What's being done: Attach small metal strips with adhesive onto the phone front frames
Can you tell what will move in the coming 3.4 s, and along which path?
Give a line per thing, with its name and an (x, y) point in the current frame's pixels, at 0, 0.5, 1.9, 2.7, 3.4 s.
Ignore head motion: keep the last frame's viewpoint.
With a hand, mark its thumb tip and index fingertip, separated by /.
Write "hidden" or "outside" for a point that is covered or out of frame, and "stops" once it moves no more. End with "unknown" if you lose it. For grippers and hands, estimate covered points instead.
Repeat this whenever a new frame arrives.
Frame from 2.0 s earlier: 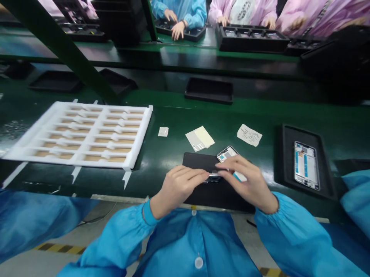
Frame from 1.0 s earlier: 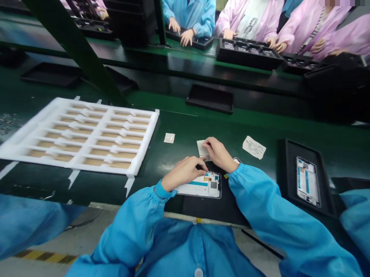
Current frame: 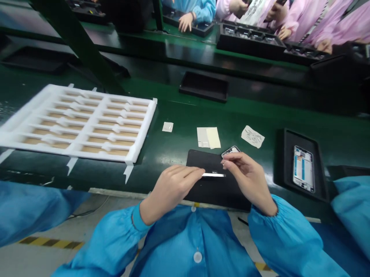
left hand: (196, 177)/(203, 172) (191, 173)/(194, 170) (192, 177)/(195, 174) stops
right hand: (224, 162)/(221, 159) (231, 162)/(231, 162) (217, 167)/(213, 164) (207, 177)/(202, 172) (214, 176)/(204, 179)

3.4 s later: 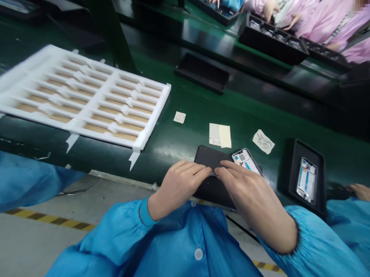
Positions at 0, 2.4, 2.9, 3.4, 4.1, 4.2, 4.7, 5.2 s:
phone front frame with blue strips: (210, 174) (40, 93) hidden hidden hidden hidden hidden hidden
phone front frame with blue strips: (307, 180) hidden (316, 162) (315, 161) (228, 171) (221, 172) (212, 175) (216, 170)
shallow black tray: (307, 176) (307, 176) (307, 176) (307, 176) (349, 180) (332, 177) (286, 83) (253, 73)
left hand: (207, 175)/(211, 172) (19, 83)/(31, 85) unknown

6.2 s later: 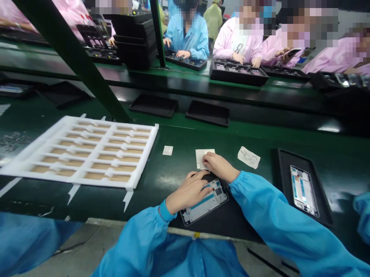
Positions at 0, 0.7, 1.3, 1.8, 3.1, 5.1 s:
phone front frame with blue strips: (203, 202) (206, 197) (210, 200) (211, 201) (210, 200) (193, 205)
left hand: (214, 188)/(210, 192) (210, 200)/(203, 200) (212, 199)/(213, 198) (213, 204)/(214, 204) (214, 203)/(213, 202) (213, 230)/(219, 212)
right hand: (205, 162)/(204, 164) (223, 190)/(222, 188) (224, 204)/(222, 197) (228, 203)/(228, 203) (233, 206)/(218, 201) unknown

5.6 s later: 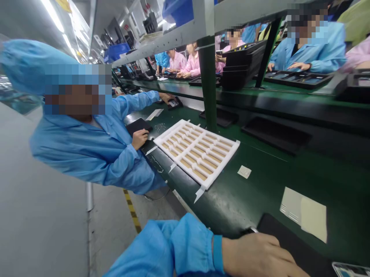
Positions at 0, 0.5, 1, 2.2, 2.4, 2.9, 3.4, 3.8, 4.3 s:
phone front frame with blue strips: (275, 246) (277, 245) (276, 238) (281, 237) (292, 254) (289, 258) (285, 258) (283, 259) (273, 251)
pale yellow sheet of metal strips: (304, 213) (304, 213) (304, 204) stops
left hand: outside (292, 235)/(297, 238) (290, 231)/(295, 235) (286, 235)/(300, 244) (289, 253)/(309, 262) (277, 253)/(294, 258) (271, 254)/(287, 259) (271, 255)/(286, 262) (273, 258)/(289, 263)

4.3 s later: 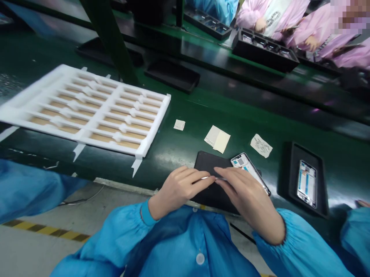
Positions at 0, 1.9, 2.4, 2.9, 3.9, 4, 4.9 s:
phone front frame with blue strips: (205, 178) (55, 112) hidden hidden hidden hidden hidden
phone front frame with blue strips: (307, 183) hidden hidden (295, 177) (204, 177) (202, 177) (200, 179)
shallow black tray: (307, 178) (307, 178) (307, 178) (307, 178) (324, 180) (330, 176) (220, 70)
left hand: (206, 182)/(214, 179) (52, 107)/(53, 107) unknown

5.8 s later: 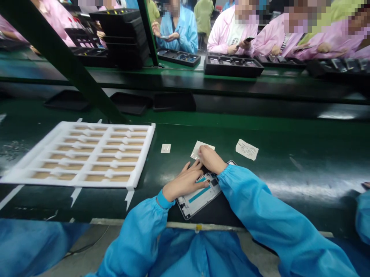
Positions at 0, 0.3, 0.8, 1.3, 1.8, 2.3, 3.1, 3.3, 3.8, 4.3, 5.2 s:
phone front frame with blue strips: (198, 195) (202, 189) (197, 189) (198, 189) (197, 191) (195, 190) (191, 182) (191, 183) (193, 182) (195, 188) (193, 193)
left hand: (211, 185)/(203, 184) (204, 190)/(200, 190) (209, 194)/(209, 182) (204, 190)/(207, 188) (206, 193)/(209, 191) (201, 194)/(209, 190) (197, 170)/(201, 172) (197, 170)/(200, 173) (199, 170)/(201, 171) (199, 188)/(207, 184) (191, 197)/(198, 193)
right hand: (202, 153)/(199, 155) (207, 154)/(208, 155) (217, 187)/(216, 184) (217, 187)/(219, 187) (218, 188)/(218, 187) (222, 195)/(211, 189) (195, 154)/(192, 157) (195, 154)/(192, 156) (199, 146)/(201, 148) (210, 177)/(216, 173) (206, 193)/(205, 194)

